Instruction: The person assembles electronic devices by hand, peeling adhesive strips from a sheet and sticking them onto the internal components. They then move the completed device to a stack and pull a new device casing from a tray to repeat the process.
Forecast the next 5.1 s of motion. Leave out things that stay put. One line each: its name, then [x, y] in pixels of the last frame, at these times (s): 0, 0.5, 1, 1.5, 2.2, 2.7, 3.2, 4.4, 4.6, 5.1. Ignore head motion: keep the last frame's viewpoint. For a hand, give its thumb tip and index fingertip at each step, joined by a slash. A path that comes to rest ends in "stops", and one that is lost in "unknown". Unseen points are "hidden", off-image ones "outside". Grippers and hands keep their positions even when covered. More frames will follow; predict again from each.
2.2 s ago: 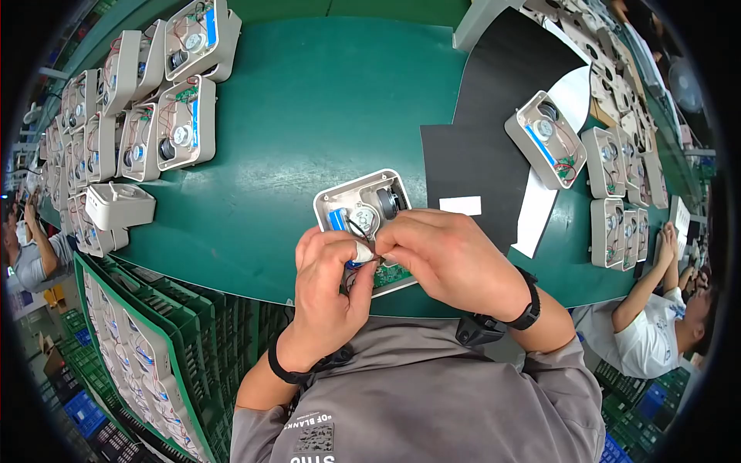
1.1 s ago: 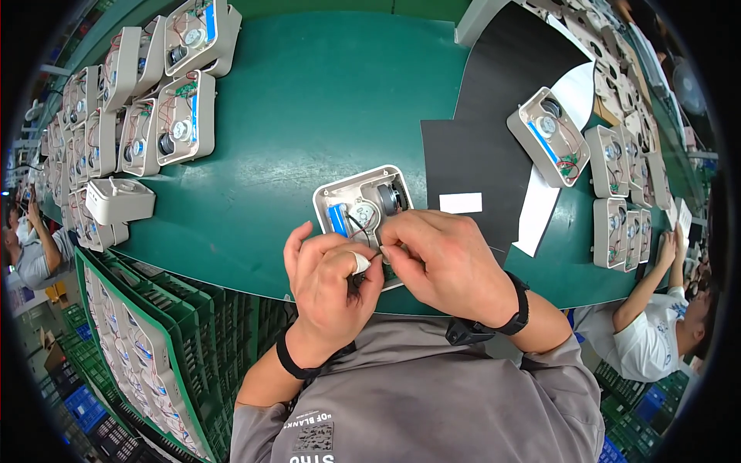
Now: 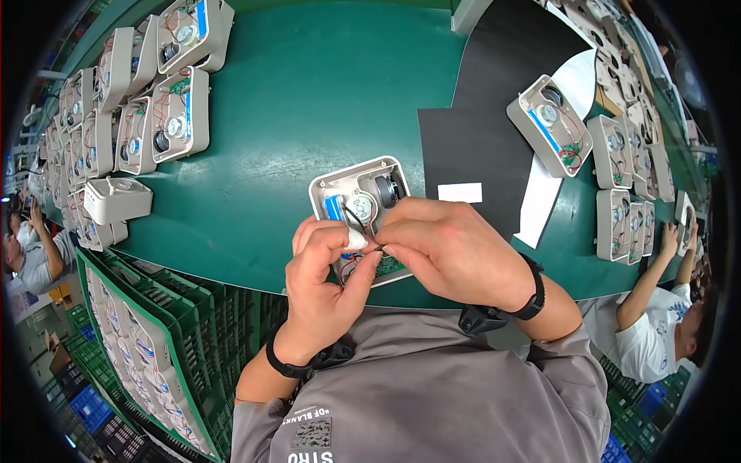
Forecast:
beige device casing with electronics: [361, 218] [362, 218] [361, 216] [364, 217] [363, 217] [364, 220] [374, 229] [436, 280] [564, 246] [606, 233]
left hand: [370, 255]/[357, 240] [373, 257]/[357, 236] [364, 260]/[355, 242] [366, 253]/[358, 245] [365, 261]/[366, 243] [361, 254]/[370, 241] [348, 272]/[350, 251] [437, 244]/[423, 201] [454, 251]/[451, 218] [429, 267]/[427, 244]
right hand: [394, 248]/[388, 242] [397, 246]/[396, 243] [397, 248]/[400, 244] [394, 246]/[393, 242] [393, 252]/[391, 245] [391, 254]/[388, 249] [424, 226]/[416, 214] [458, 253]/[461, 254] [560, 233]/[561, 240] [606, 224]/[611, 226]

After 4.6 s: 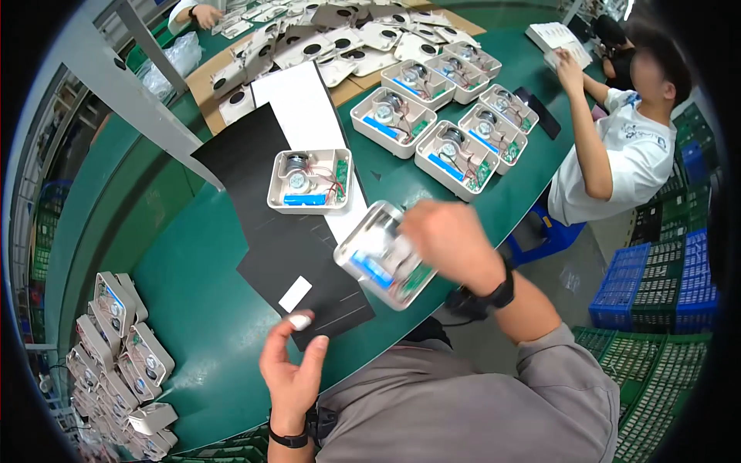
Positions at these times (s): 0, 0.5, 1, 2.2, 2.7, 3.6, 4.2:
beige device casing with electronics: [387, 255] [441, 185] [447, 182] stops
beige device casing with electronics: [147, 355] [147, 355] [147, 355] [151, 353] [228, 338] stops
beige device casing with electronics: [393, 120] [393, 120] [382, 113] hidden [448, 67] stops
left hand: [313, 334]/[291, 318] [322, 350]/[307, 338] [310, 354]/[297, 341] [172, 353]/[154, 352] [240, 374]/[234, 369] [336, 351]/[322, 331] [272, 348]/[235, 351]
right hand: [406, 230]/[415, 232] [460, 161]/[466, 157] [386, 135]/[376, 106] [432, 85]/[424, 75] [304, 303]/[295, 299] [307, 281]/[303, 278] [294, 270]/[296, 273]

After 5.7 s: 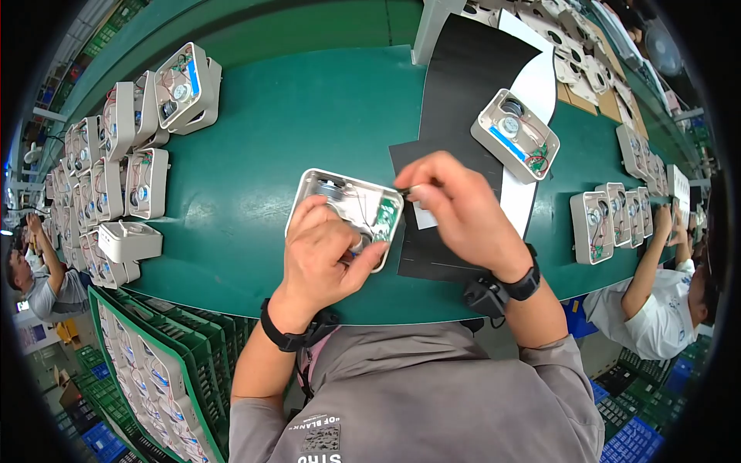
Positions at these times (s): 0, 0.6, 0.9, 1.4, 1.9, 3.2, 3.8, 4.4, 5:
beige device casing with electronics: [345, 218] [325, 233] [323, 236] [325, 239] [325, 237] [324, 239] [324, 238] [324, 241] [337, 258]
black adhesive strip: [404, 191] [367, 243] [338, 248] [340, 252] [344, 256] hidden [339, 258] hidden hidden
left hand: [374, 240]/[352, 241] [348, 266]/[338, 254] [336, 263]/[327, 258] [337, 267]/[330, 260] [343, 267]/[332, 259] [342, 264]/[319, 252] [334, 265]/[314, 248] [333, 266]/[324, 251] [346, 301]/[333, 274]
right hand: [419, 187]/[419, 187] [381, 250]/[378, 239] [351, 259]/[348, 247] [357, 260]/[347, 249] [357, 255]/[345, 246] [353, 252]/[359, 247] [360, 259]/[348, 248] [361, 261]/[351, 253] [373, 241]/[368, 229]

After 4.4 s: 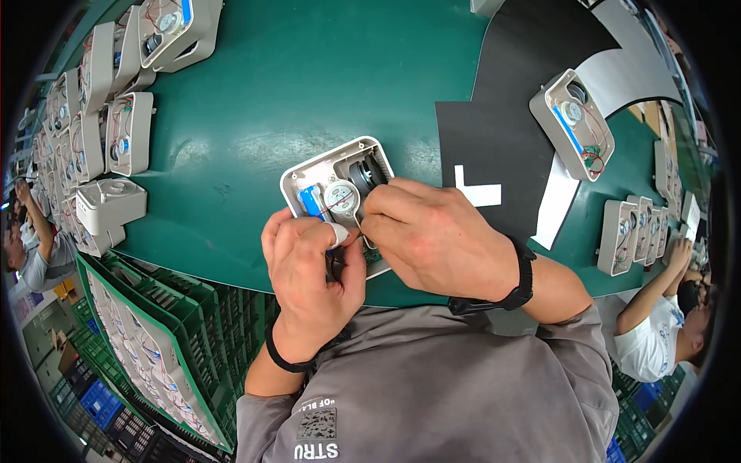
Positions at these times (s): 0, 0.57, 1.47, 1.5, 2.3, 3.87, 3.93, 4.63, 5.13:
beige device casing with electronics: [342, 208] [355, 231] [367, 270] [369, 272] [388, 283] [364, 274] [381, 277] [644, 143] [656, 154]
beige device casing with electronics: [111, 205] [111, 205] [111, 205] [111, 205] [111, 205] [111, 205] [111, 205] [111, 205] [146, 189]
left hand: [349, 239]/[344, 228] [363, 284]/[354, 258] [352, 233]/[345, 203] [353, 238]/[345, 207] [366, 255]/[354, 225] [350, 237]/[347, 212] [367, 235]/[363, 205] [147, 183]/[105, 195] [168, 207]/[128, 216]
right hand: [386, 239]/[375, 229] [405, 219]/[401, 204] [384, 251]/[386, 225] [382, 256]/[385, 229] [388, 268]/[390, 249] [401, 319]/[414, 248] [419, 319]/[443, 245] [643, 153]/[650, 151] [637, 201]/[642, 169]

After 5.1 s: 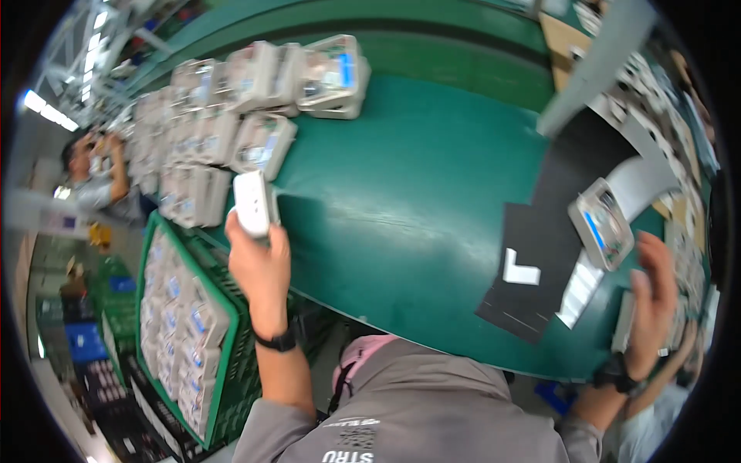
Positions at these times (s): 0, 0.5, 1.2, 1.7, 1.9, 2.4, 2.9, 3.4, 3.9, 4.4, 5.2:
beige device casing with electronics: [256, 204] [444, 278] [458, 276] [458, 276] [458, 276] [459, 280] [457, 285] [447, 284] [442, 285] stops
round black speaker: hidden [405, 231] [403, 238] [402, 251] [430, 259] [452, 250] [462, 256] stops
black adhesive strip: hidden hidden [529, 258] [515, 271] [518, 277] [514, 265] hidden hidden hidden hidden hidden
left hand: [271, 226]/[230, 218] [433, 325]/[437, 307] [414, 253]/[389, 215] [411, 249]/[408, 228] [431, 242]/[432, 235] [464, 219]/[451, 231] [471, 240]/[453, 232] [434, 260]/[451, 237] [432, 262]/[451, 242] [437, 253]/[454, 236] [431, 254]/[452, 241]
right hand: [640, 272]/[644, 244] [512, 272]/[511, 265] [534, 261]/[537, 263] [529, 271]/[534, 270] [524, 272]/[525, 265] [521, 262]/[508, 266] [509, 267]/[497, 257] [494, 272]/[484, 262] stops

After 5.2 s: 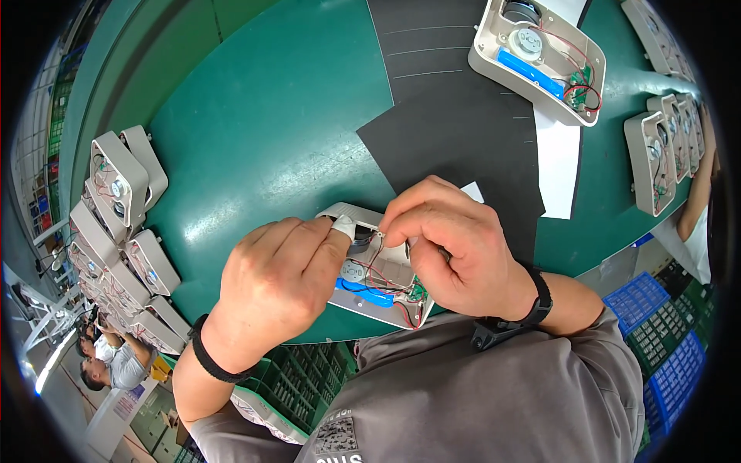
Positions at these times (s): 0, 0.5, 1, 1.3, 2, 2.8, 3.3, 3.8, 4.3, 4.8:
left hand: [326, 261]/[336, 233] [326, 256]/[333, 210] [362, 223]/[353, 198] [360, 222]/[348, 192] [376, 269]/[366, 244] [375, 287]/[368, 281] [401, 293]/[371, 289] [416, 284]/[377, 278] [411, 282]/[377, 285] [408, 290]/[387, 290]
right hand: [423, 234]/[395, 244] [423, 228]/[395, 237] [418, 227]/[392, 237] [428, 223]/[403, 231] [429, 239]/[407, 252] [430, 253]/[401, 265] [413, 271]/[392, 286] [425, 253]/[400, 267] [423, 245]/[399, 256] [420, 258]/[406, 267]

